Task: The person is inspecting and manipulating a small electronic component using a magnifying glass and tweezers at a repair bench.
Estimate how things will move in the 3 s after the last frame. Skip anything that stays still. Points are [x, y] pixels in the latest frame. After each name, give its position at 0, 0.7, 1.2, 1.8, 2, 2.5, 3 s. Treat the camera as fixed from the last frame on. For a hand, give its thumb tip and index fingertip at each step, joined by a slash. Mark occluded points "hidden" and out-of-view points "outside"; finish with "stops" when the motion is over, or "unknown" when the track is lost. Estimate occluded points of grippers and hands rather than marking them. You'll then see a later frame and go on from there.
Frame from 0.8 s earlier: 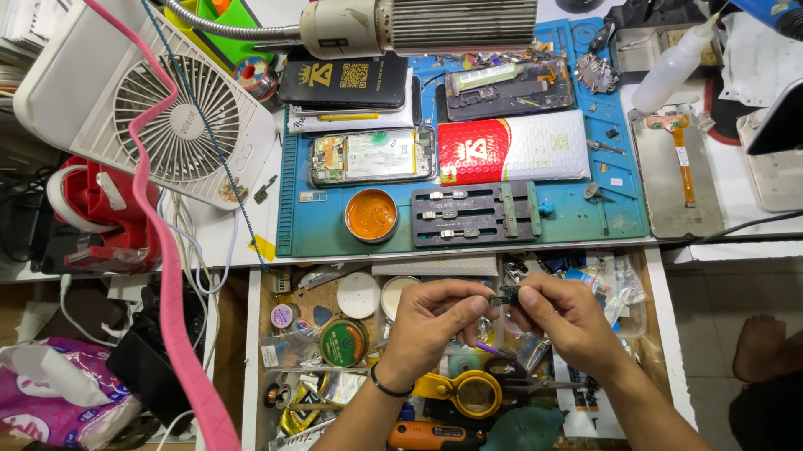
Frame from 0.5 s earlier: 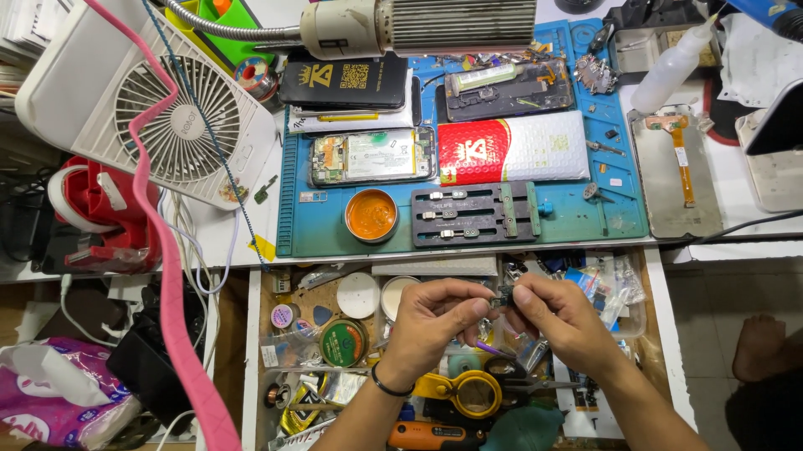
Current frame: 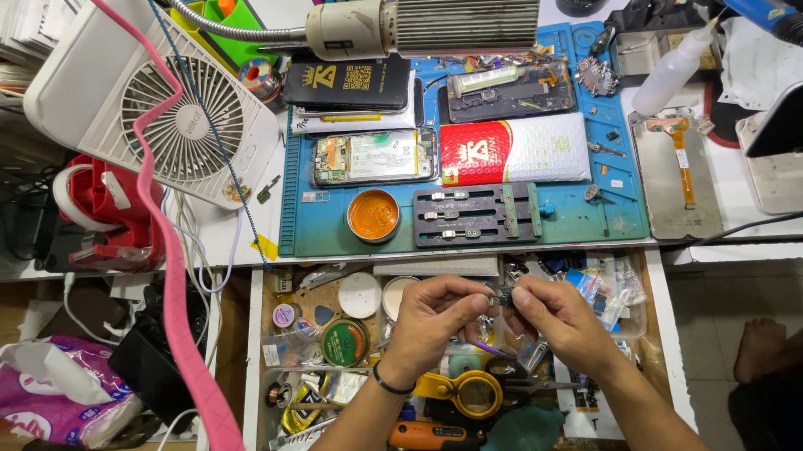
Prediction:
small dark circuit board: [501, 296] [505, 295] [506, 300] [505, 312] [506, 312] [508, 312] [505, 306]
left hand: [487, 301]/[492, 295] [480, 294]/[491, 288] [485, 302]/[494, 294] [484, 299]/[484, 317] [484, 301]/[484, 317] [485, 303]/[489, 313] [483, 299]/[489, 300]
right hand: [513, 293]/[515, 330] [520, 299]/[530, 333] [523, 299]/[523, 337] [526, 293]/[533, 344] [525, 297]/[530, 345] [530, 296]/[531, 341] [526, 297]/[528, 336]

